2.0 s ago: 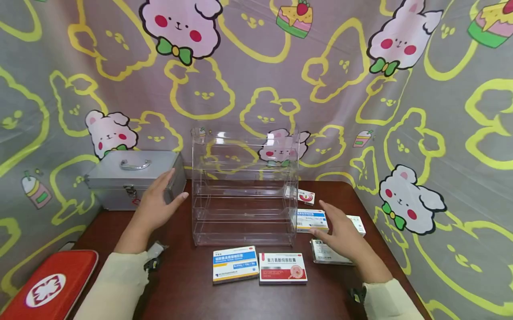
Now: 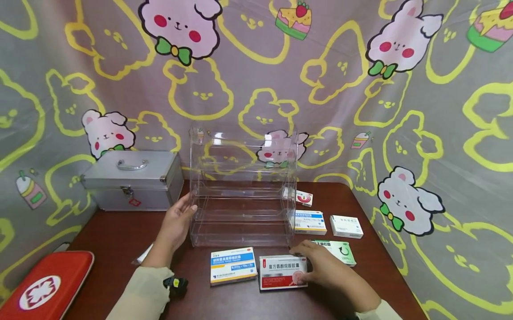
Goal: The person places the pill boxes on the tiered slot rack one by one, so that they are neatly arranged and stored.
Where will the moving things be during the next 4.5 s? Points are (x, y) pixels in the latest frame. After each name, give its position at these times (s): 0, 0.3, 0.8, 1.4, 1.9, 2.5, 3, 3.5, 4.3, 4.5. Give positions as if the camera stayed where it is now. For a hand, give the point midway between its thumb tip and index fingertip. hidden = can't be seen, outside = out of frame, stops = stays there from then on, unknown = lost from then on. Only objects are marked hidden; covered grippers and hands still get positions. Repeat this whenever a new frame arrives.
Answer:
red and white pill box: (283, 272) (284, 272) (278, 246) (248, 149) (236, 122) (224, 131) (219, 131) stops
right hand: (292, 268) (298, 267) (293, 240) (269, 145) (256, 116) (243, 121) (241, 123) (257, 202) (252, 263) (251, 263)

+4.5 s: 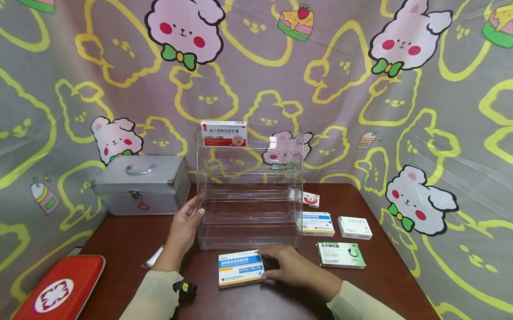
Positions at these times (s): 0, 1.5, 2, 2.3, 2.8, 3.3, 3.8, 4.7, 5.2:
blue, white and yellow pill box: (241, 268) (242, 275) (256, 237) (276, 166) (274, 116) (276, 130) stops
right hand: (258, 266) (259, 270) (276, 225) (299, 164) (296, 116) (294, 122) (294, 123) (341, 222) (355, 248)

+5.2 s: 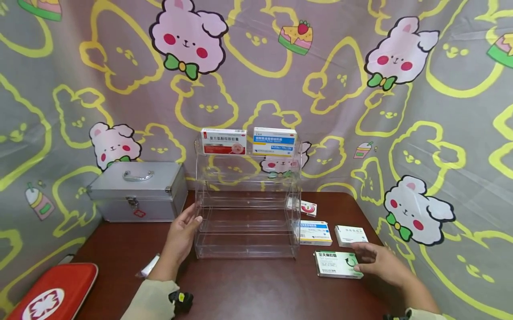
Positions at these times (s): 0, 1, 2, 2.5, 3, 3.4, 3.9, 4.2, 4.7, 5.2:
green and white pill box: (338, 264) (332, 269) (281, 184) (252, 161) (236, 167) (226, 167) stops
right hand: (353, 257) (344, 265) (298, 179) (268, 154) (250, 158) (242, 160) (242, 161) (242, 161) (249, 160) (329, 204)

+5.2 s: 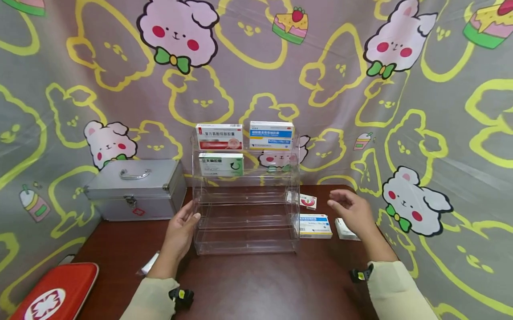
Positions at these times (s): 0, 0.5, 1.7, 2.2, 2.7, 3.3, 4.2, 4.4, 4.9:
small white pill box: (348, 229) (351, 229) (351, 223) (343, 194) (299, 157) (268, 155) (265, 164) stops
right hand: (328, 198) (353, 225) (364, 223) (357, 197) (315, 156) (279, 148) (276, 156) (276, 156) (299, 180)

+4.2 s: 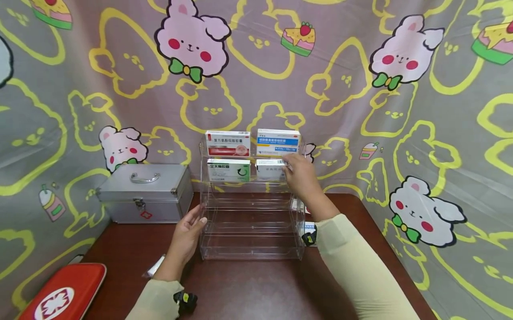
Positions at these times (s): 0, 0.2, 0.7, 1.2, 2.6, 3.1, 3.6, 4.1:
blue, white and yellow pill box: (309, 230) (309, 230) (309, 230) (320, 233) (323, 231) (328, 230) (337, 218) (329, 195)
right hand: (282, 163) (283, 162) (305, 186) (332, 224) (336, 232) (343, 225) (355, 215) (351, 195)

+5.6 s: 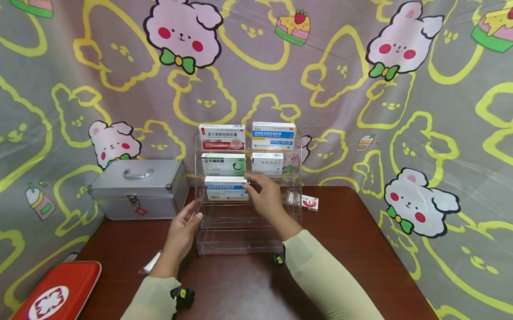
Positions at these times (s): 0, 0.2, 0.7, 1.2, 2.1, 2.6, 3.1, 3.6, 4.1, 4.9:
white pill box with red swirl: (305, 201) (305, 201) (305, 201) (305, 201) (304, 201) (304, 201) (312, 205) (313, 210) (317, 233) (325, 232)
right hand: (243, 180) (242, 181) (241, 180) (253, 183) (317, 203) (312, 202) (317, 208) (323, 214) (328, 236) (340, 227)

